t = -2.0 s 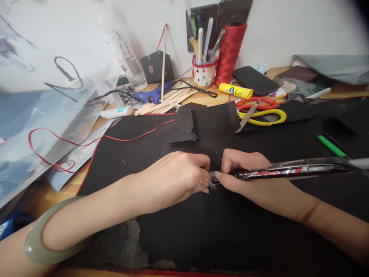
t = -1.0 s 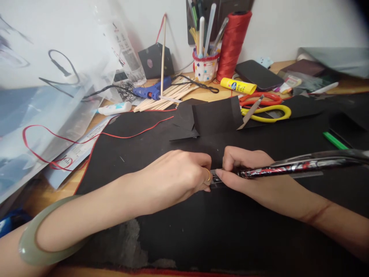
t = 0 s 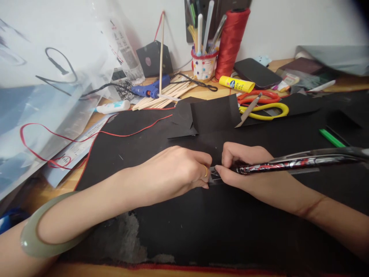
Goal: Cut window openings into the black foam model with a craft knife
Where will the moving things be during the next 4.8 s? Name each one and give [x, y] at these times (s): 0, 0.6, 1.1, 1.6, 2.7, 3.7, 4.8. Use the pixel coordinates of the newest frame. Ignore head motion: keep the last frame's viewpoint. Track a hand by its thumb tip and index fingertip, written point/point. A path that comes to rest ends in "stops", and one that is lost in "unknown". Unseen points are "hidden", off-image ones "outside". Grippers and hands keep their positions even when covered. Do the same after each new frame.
black patterned pen: [293, 163] [294, 160] [302, 163] [298, 162] [293, 159] [301, 164] [307, 135]
clear shape stencil ruler: [215, 176] [216, 177] [219, 176] hidden [217, 176] hidden [250, 174]
right hand: [223, 168]/[234, 172] [222, 168]/[234, 172] [229, 165]/[239, 170] [232, 165]/[242, 169] [220, 166]/[233, 171] [231, 165]/[243, 169] [236, 154]/[251, 155]

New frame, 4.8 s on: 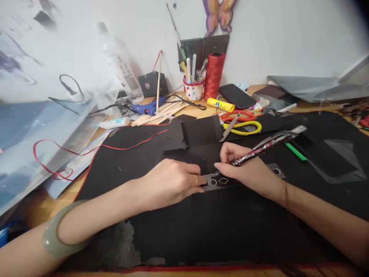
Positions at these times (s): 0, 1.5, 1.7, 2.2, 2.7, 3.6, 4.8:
black patterned pen: [262, 149] [267, 160] [266, 164] [268, 160] [288, 159] [278, 162] [282, 166]
clear shape stencil ruler: [228, 180] [216, 181] [215, 182] [215, 182] [229, 180] [221, 179] [224, 179]
left hand: [202, 189]/[208, 185] [208, 188]/[202, 185] [208, 189]/[202, 185] [207, 189]/[201, 185] [207, 188]/[201, 185] [209, 187]/[215, 185] [212, 190]/[220, 186]
right hand: [217, 164]/[227, 164] [220, 172]/[231, 174] [217, 173]/[228, 176] [217, 171]/[230, 175] [228, 163]/[243, 168] [227, 171]/[240, 174] [228, 173]/[238, 174]

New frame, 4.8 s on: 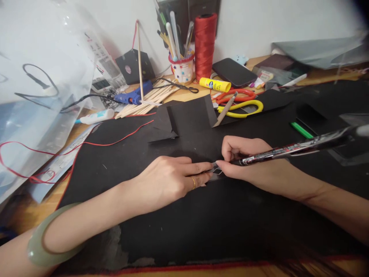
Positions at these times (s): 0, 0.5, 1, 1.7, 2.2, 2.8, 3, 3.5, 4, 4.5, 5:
black patterned pen: [288, 151] [294, 146] [289, 145] [280, 137] [281, 142] [287, 152] [288, 148] [286, 147] [283, 144] [290, 137] [310, 129]
clear shape stencil ruler: [217, 171] [221, 170] [218, 171] [218, 172] [215, 175] [218, 171] [219, 171] [217, 172] [216, 173] [221, 171] [238, 166]
left hand: [203, 184]/[213, 178] [203, 183]/[213, 181] [202, 185]/[214, 180] [203, 184]/[215, 177] [203, 184]/[213, 177] [205, 184]/[215, 176] [207, 185]/[216, 178] [203, 184]/[214, 179] [203, 183]/[214, 178] [206, 185]/[220, 181] [202, 180]/[215, 183]
right hand: [223, 163]/[234, 164] [232, 161]/[243, 160] [225, 166]/[239, 165] [217, 162]/[233, 164] [216, 164]/[229, 165] [224, 162]/[236, 163] [228, 161]/[240, 162] [222, 164]/[237, 166] [217, 164]/[231, 166] [222, 154]/[236, 158] [239, 144]/[252, 148]

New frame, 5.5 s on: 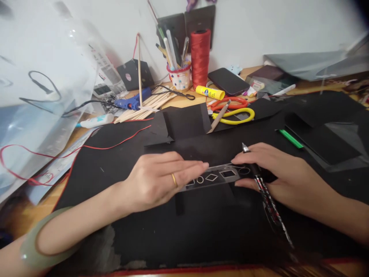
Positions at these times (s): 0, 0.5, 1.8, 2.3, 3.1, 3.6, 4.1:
black patterned pen: [266, 196] [254, 221] [271, 214] [265, 218] [367, 224] [332, 230] [245, 223]
clear shape stencil ruler: [222, 175] [204, 199] [209, 202] [206, 203] [216, 202] [191, 193] [177, 196]
left hand: [188, 178]/[209, 169] [153, 192]/[169, 175] [226, 275]/[223, 251] [175, 221]/[165, 207] [175, 206]/[175, 206] [150, 200]/[155, 192] [133, 205]/[142, 189]
right hand: [240, 180]/[234, 160] [231, 204]/[222, 184] [251, 198]/[238, 178] [245, 196]/[236, 176] [252, 165]/[245, 172] [246, 183]/[247, 169] [229, 194]/[223, 190]

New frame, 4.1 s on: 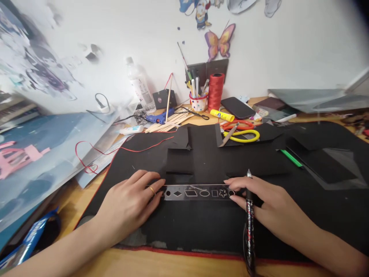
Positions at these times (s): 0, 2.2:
clear shape stencil ruler: [195, 192] [225, 190]
left hand: [162, 194]/[167, 184] [183, 201]/[185, 183]

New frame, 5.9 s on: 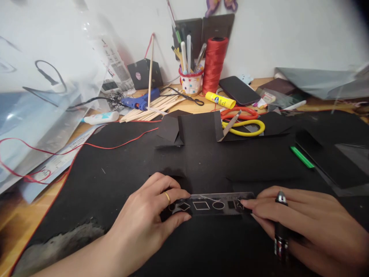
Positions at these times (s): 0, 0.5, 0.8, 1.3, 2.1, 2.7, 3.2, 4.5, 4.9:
black patterned pen: hidden [279, 227] [278, 225] [275, 210] [268, 179] [259, 203] [260, 209] [266, 202] [260, 206]
clear shape stencil ruler: [206, 204] [206, 204] [206, 204] [206, 205] [198, 206] [194, 208] [195, 208] [200, 209] [196, 209]
left hand: [186, 210]/[191, 198] [186, 209]/[195, 198] [186, 208]/[195, 198] [185, 208]/[192, 202] [187, 211]/[191, 201] [186, 216]/[190, 203] [186, 218]/[189, 202] [186, 217]/[188, 203] [186, 218]/[186, 205]

